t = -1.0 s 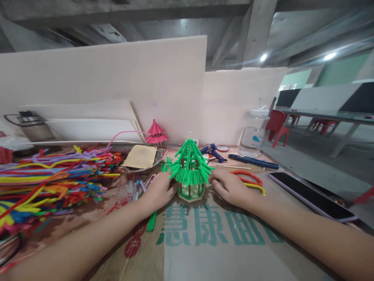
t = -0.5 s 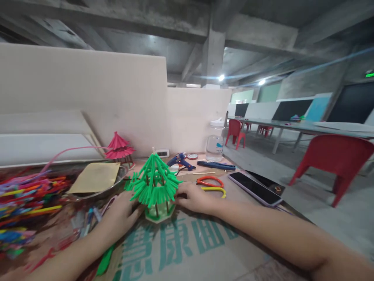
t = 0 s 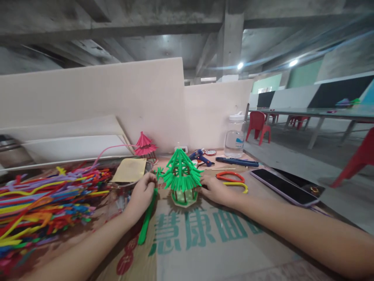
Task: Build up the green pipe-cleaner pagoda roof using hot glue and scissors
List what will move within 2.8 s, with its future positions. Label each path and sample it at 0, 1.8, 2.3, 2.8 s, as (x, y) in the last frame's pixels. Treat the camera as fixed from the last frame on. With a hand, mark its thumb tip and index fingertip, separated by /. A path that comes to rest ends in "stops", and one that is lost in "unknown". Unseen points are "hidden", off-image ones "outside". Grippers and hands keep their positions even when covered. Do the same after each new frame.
left hand: (153, 184)/(155, 184) (181, 159)/(178, 146) (171, 151)/(168, 144) (155, 174)/(156, 179)

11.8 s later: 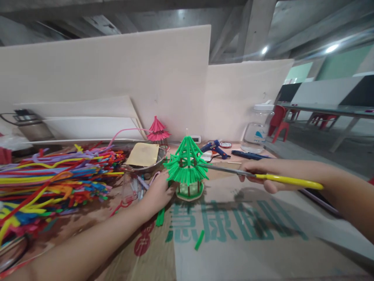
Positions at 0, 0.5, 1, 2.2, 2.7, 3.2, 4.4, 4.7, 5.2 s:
green pipe-cleaner pagoda: (188, 167) (190, 166) (196, 168) (192, 167) (189, 167) (193, 165) stops
left hand: (177, 183)/(182, 181) (183, 185)/(180, 185) (184, 187)/(180, 184) (181, 184)/(176, 187) (185, 190)/(178, 183) (183, 186)/(181, 180) stops

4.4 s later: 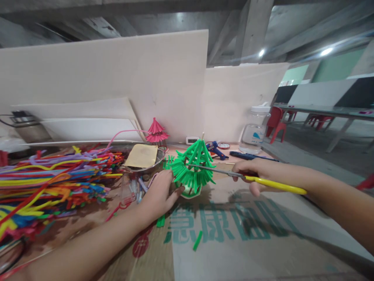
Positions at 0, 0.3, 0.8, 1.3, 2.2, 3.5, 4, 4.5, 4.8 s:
green pipe-cleaner pagoda: (194, 167) (193, 167) (193, 167) (193, 167) (186, 168) (191, 167) stops
scissors with yellow and red handles: (245, 178) (245, 178) (245, 178) (246, 177) (253, 173) (245, 178) stops
right hand: (243, 192)/(238, 184) (243, 195)/(238, 184) (244, 195)/(239, 183) (242, 188)/(247, 184) (253, 188)/(241, 178) (243, 191)/(236, 185) (246, 192)/(235, 184) unknown

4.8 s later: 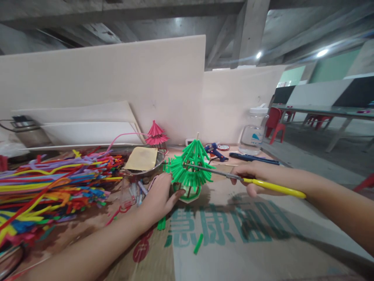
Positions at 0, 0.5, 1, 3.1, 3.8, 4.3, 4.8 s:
scissors with yellow and red handles: (243, 180) (245, 186) (251, 176) (244, 181) (251, 174) (246, 177) (245, 179)
left hand: (184, 189)/(181, 181) (179, 187)/(174, 190) (184, 194)/(176, 191) (181, 192)/(174, 192) (174, 191)/(177, 183) (178, 186)/(177, 185) (183, 189)/(180, 180)
right hand: (239, 188)/(234, 188) (246, 194)/(242, 194) (256, 187)/(244, 181) (244, 190)/(246, 188) (254, 190)/(240, 181) (246, 188)/(237, 183) unknown

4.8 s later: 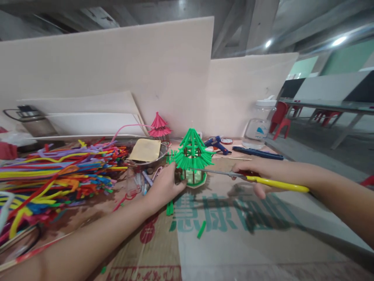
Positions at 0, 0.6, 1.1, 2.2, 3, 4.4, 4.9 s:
left hand: (186, 180)/(182, 171) (184, 179)/(182, 172) (185, 179)/(181, 175) (184, 179)/(181, 175) (177, 179)/(183, 170) (188, 181)/(187, 172) (188, 181)/(187, 171)

